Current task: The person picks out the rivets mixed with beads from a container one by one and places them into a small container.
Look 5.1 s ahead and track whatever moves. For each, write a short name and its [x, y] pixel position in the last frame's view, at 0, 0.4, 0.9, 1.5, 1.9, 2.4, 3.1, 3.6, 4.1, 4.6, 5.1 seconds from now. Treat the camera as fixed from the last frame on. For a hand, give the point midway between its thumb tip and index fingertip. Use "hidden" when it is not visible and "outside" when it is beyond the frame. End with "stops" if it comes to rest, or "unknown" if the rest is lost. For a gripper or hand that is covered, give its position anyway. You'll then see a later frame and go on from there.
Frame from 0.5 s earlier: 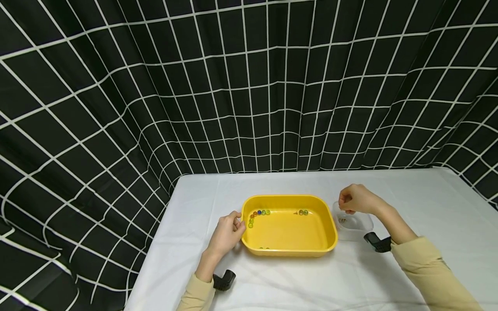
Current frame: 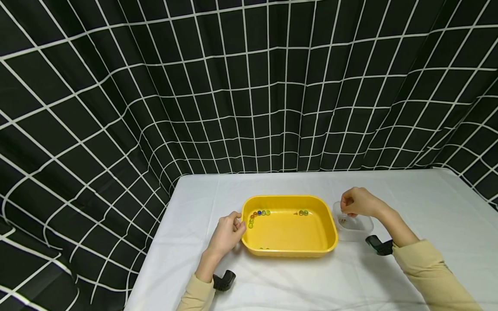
right hand: [349, 212] [349, 212] [343, 208] [328, 204] [318, 203] [306, 205] [299, 211] [301, 212] [301, 216] stops

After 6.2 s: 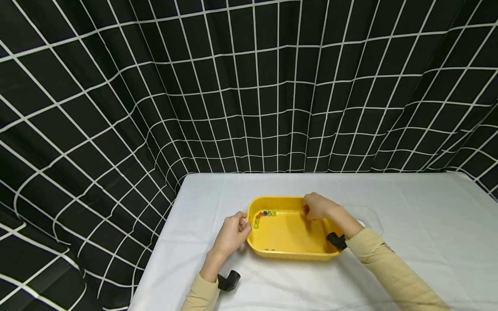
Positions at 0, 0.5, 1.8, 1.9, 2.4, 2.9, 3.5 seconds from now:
small metal rivet: [306, 213] [313, 211] [329, 208] [330, 209] [339, 208] [344, 209] hidden
right hand: [314, 215] [318, 213] [336, 211] [337, 210] [345, 209] [350, 211] unknown

